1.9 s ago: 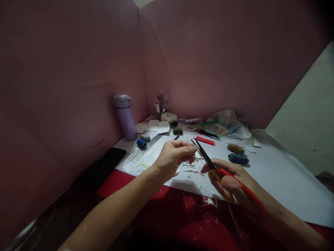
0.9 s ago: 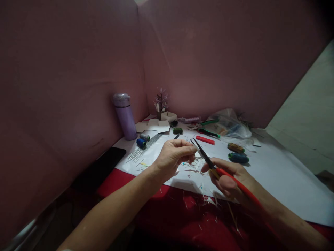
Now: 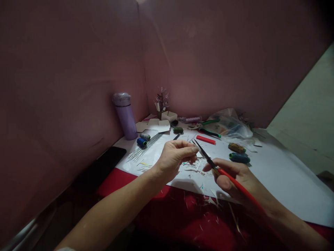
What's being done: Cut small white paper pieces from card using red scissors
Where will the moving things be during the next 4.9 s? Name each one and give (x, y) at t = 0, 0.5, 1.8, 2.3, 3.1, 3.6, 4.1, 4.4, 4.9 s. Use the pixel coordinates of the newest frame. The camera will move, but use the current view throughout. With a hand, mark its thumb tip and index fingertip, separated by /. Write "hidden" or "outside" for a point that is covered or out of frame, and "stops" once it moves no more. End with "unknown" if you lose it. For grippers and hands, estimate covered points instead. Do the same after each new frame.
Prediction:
red-handled scissors: (216, 168) (216, 168) (222, 163) (225, 163) (214, 167) stops
small white paper piece: (197, 146) (198, 147) (209, 160) (211, 160) (198, 147) (199, 150) stops
left hand: (201, 149)/(197, 151) (200, 148)/(196, 151) (210, 158)/(205, 161) (212, 159)/(210, 161) (201, 148)/(196, 151) (201, 150)/(196, 154) stops
right hand: (210, 178)/(206, 176) (212, 175)/(204, 174) (211, 165)/(214, 173) (210, 164)/(213, 168) (221, 169)/(205, 173) (215, 171)/(208, 179) (211, 172)/(206, 177) (209, 171)/(208, 179) (208, 172)/(209, 180)

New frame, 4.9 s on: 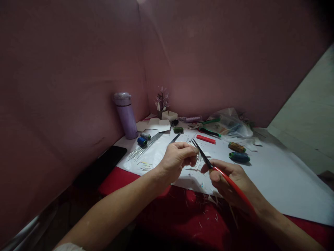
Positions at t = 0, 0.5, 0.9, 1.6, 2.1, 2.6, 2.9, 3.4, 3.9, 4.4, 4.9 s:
red-handled scissors: (212, 167) (216, 163) (217, 163) (219, 162) (218, 163) (219, 162) (218, 163) (221, 161) (219, 163) (217, 162) (220, 161)
small white paper piece: (198, 151) (199, 152) (203, 156) (207, 160) (205, 160) stops
left hand: (199, 151)/(194, 155) (200, 152)/(195, 155) (204, 157)/(201, 161) (209, 157)/(207, 162) (207, 157)/(206, 160) (207, 158)/(204, 160) (208, 157)/(204, 161) (204, 154)/(204, 158) (206, 155)/(205, 159) (207, 155)/(204, 159) (206, 153)/(202, 158)
right hand: (207, 171)/(208, 179) (207, 164)/(205, 166) (208, 167)/(208, 168) (207, 163)/(214, 177) (205, 162)/(219, 184) (207, 161)/(222, 185) (204, 161)/(218, 182) (208, 160)/(214, 169) (207, 162)/(213, 172) (204, 163)/(211, 175) (208, 160)/(215, 171)

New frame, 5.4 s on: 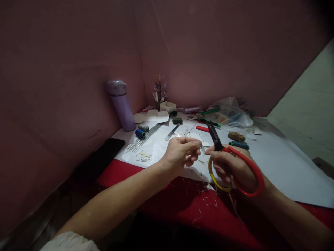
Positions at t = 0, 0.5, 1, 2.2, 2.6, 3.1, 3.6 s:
red-handled scissors: (221, 149) (220, 149) (221, 149) (209, 158) stops
small white paper piece: (204, 149) (205, 147) (206, 148) (193, 136) stops
left hand: (204, 142)/(200, 145) (205, 142)/(200, 144) (206, 146)/(201, 150) (193, 136)/(191, 138) stops
right hand: (208, 150)/(213, 162) (207, 149)/(220, 168) (208, 148)/(210, 158) (218, 156)/(202, 168) (212, 154)/(204, 167) (212, 155)/(204, 167) (208, 153)/(202, 165)

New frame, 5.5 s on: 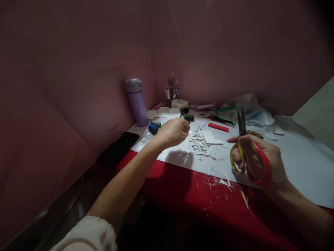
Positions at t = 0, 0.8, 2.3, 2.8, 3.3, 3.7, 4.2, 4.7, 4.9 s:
red-handled scissors: hidden (244, 140) (244, 141) (240, 143) (247, 123) (226, 131) (244, 123) (242, 122) (256, 114)
white card: (212, 137) (212, 137) (212, 137) (212, 137) (212, 137) (213, 133) (218, 120) (224, 114) (227, 109)
left hand: (188, 134)/(189, 136) (131, 147)/(129, 137) (206, 143)/(204, 138) (217, 142)/(210, 142) (206, 134)/(208, 135) (210, 139)/(209, 134) (211, 124)/(206, 128) (213, 114)/(209, 123) (210, 111)/(208, 112)

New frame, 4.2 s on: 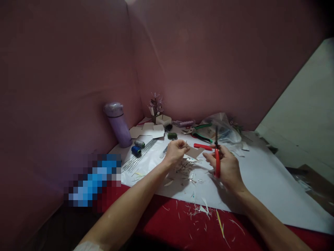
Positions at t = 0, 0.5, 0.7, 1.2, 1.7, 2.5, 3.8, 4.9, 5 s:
red-handled scissors: (217, 149) (215, 151) (225, 145) (226, 158) (224, 159) (229, 157) stops
white card: (194, 153) (197, 155) (199, 149) (203, 159) (201, 161) (205, 159) (208, 156) stops
left hand: (190, 148)/(187, 151) (190, 143)/(188, 149) (188, 139)/(187, 139) (172, 184)/(173, 180) (178, 182)/(179, 181) (205, 206)/(206, 203) (192, 186)/(204, 184) unknown
right hand: (204, 152)/(209, 147) (201, 155)/(207, 149) (206, 150)/(214, 143) (212, 160)/(218, 154) (209, 162)/(215, 157) (212, 160)/(220, 155) (215, 159)/(223, 154) stops

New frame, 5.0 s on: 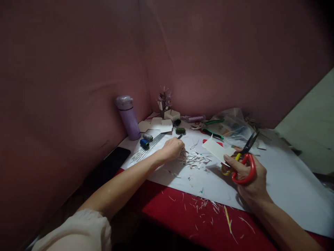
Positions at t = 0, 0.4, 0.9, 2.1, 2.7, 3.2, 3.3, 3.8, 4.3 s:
red-handled scissors: (244, 153) (244, 152) (244, 152) (248, 152) (248, 152) (251, 153) (248, 153) (242, 152) (245, 154)
right hand: (225, 154)/(234, 149) (225, 154)/(234, 149) (225, 155)/(235, 150) (228, 153)/(237, 148) (228, 154)/(237, 149) (230, 153)/(239, 148) (228, 153)/(237, 147) (225, 156)/(227, 152) (224, 160)/(230, 154)

